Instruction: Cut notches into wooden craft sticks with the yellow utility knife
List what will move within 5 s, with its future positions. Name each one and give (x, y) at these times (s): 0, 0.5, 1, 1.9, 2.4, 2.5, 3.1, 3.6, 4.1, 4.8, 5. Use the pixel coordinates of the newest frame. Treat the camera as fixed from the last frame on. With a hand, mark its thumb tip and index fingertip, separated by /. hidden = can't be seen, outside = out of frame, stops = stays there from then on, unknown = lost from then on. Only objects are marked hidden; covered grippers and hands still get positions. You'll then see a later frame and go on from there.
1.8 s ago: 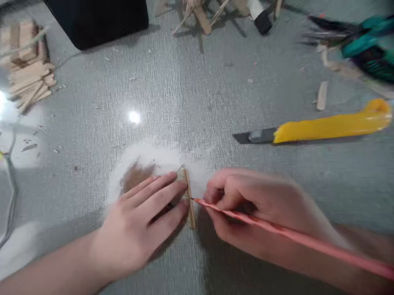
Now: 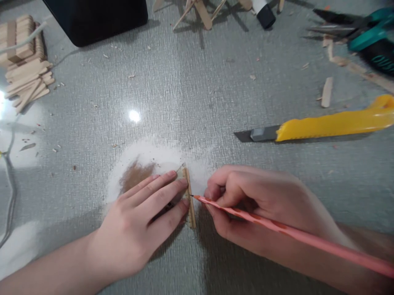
pink pencil: (289, 232) (291, 234) (293, 228) (284, 225) (288, 226) (287, 225) (286, 223) (287, 221) (285, 219) stops

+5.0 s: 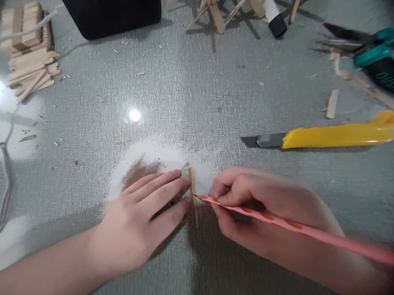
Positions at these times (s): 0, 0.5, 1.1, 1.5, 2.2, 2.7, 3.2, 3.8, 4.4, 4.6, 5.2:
pink pencil: (293, 226) (295, 222) (253, 280) (262, 287) (254, 259) (258, 260) (255, 245) (255, 242) (308, 260) (299, 260) (300, 258)
wooden craft stick: (195, 197) (194, 198) (188, 201) (186, 201) (193, 206) (194, 205) stops
small clear triangle ruler: (182, 196) (182, 196) (177, 197) (174, 212) (185, 222) (186, 221) (184, 216) (184, 214) stops
left hand: (181, 213)/(191, 203) (181, 213)/(191, 203) (178, 213)/(184, 204) (174, 228)/(178, 213) (191, 236)/(183, 210) (186, 229)/(188, 212) (185, 227)/(194, 214) (185, 226)/(192, 215) (185, 228)/(190, 215) stops
right hand: (213, 198)/(231, 215) (217, 199)/(240, 218) (214, 224)/(191, 218) (211, 223)/(191, 217) (220, 198)/(201, 194) (207, 206)/(210, 214) (214, 204)/(208, 216) (210, 203)/(204, 213) (220, 218)/(221, 234) (219, 218)/(230, 237) (216, 217)/(233, 235)

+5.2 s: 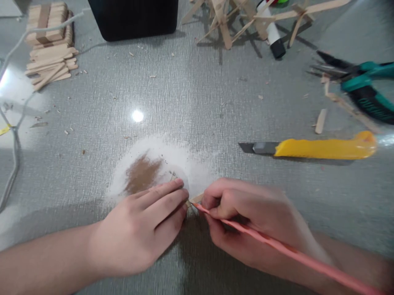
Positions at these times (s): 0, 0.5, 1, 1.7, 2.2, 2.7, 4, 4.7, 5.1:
pink pencil: (282, 247) (284, 247) (284, 248) (287, 243) (292, 248) (287, 249) (283, 253) stops
left hand: (181, 218)/(186, 211) (182, 218)/(185, 211) (180, 218)/(184, 211) (182, 217)/(186, 211) (180, 225)/(186, 211) (178, 226)/(185, 213) (178, 223)/(181, 213) stops
right hand: (211, 212)/(225, 226) (212, 213)/(225, 226) (211, 213)/(226, 227) (212, 209)/(226, 224) (210, 207)/(215, 220) (214, 209)/(217, 224) (212, 216)/(226, 234) (211, 215)/(222, 233) (211, 216)/(222, 234)

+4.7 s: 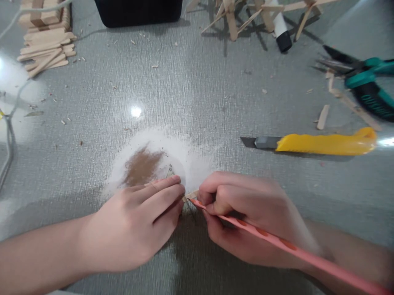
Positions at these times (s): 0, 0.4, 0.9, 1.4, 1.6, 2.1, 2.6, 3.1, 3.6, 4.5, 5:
pink pencil: (282, 243) (281, 244) (280, 243) (282, 242) (282, 243) (290, 232) (241, 246) (248, 241) (246, 237) (248, 232) (244, 232)
wooden craft stick: (191, 196) (191, 196) (191, 196) (191, 195) (191, 196) (191, 196) (190, 192) (192, 191) (188, 190) (187, 186) (190, 187)
small clear triangle ruler: (177, 200) (178, 200) (177, 200) (178, 199) (177, 200) (177, 200) (173, 190) (187, 190) (176, 190) (177, 183) (179, 184)
left hand: (177, 216)/(180, 205) (176, 215)/(181, 207) (177, 217)/(180, 208) (177, 214)/(179, 209) (178, 215)/(180, 207) (180, 218)/(182, 206) (178, 240)/(182, 221) (179, 215)/(181, 224) (167, 196)/(170, 211) (174, 206)/(180, 209) (173, 206)/(183, 210)
right hand: (211, 208)/(222, 225) (211, 209)/(221, 226) (211, 206)/(221, 225) (211, 206)/(221, 223) (211, 207)/(220, 225) (214, 200)/(224, 216) (218, 209)/(196, 200) (220, 193)/(198, 189) (218, 194)/(193, 189) (222, 187)/(195, 185) (219, 186)/(193, 185)

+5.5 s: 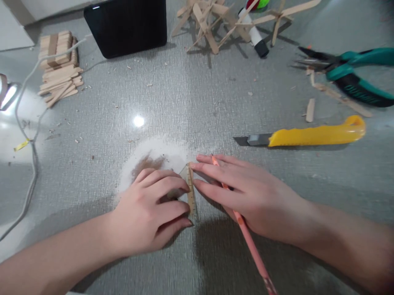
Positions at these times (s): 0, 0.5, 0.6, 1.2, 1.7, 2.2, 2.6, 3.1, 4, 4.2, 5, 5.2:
pink pencil: (243, 225) (239, 223) (239, 222) (237, 219) (238, 220) (238, 220) (238, 220) (238, 219) (238, 219) (238, 219) (279, 219) (286, 203)
small clear triangle ruler: (183, 193) (181, 190) (180, 189) (181, 188) (180, 189) (180, 189) (181, 185) stops
left hand: (192, 216)/(189, 212) (187, 206)/(190, 200) (187, 206)/(189, 198) (187, 205)/(190, 195) (186, 206)/(190, 196) (185, 205)/(188, 196) (185, 203)/(188, 192) stops
right hand: (217, 186)/(196, 187) (218, 185)/(194, 186) (216, 185)/(193, 186) (218, 187)/(191, 186) (220, 189)/(193, 185) (216, 189)/(193, 185) (216, 188)/(193, 185) (216, 188)/(193, 185) (216, 188)/(192, 186) (215, 188)/(191, 187) (232, 188)/(206, 178) (235, 186)/(218, 190)

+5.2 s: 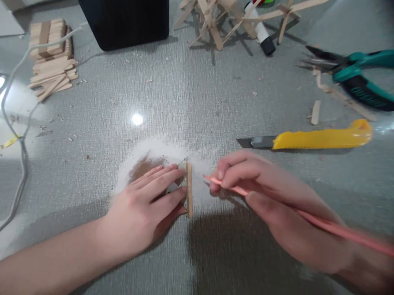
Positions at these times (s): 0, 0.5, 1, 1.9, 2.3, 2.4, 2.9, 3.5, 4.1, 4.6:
pink pencil: (299, 213) (284, 223) (282, 223) (283, 216) (282, 216) (282, 216) (285, 215) (283, 214) (286, 217) (290, 211)
right hand: (240, 192)/(221, 195) (212, 198)/(224, 210) (211, 199)/(220, 211) (210, 195)/(224, 206) (211, 195)/(226, 207) (211, 195)/(226, 206) (210, 194)/(225, 206) (209, 194)/(224, 207) (209, 195)/(225, 209) (214, 195)/(228, 204)

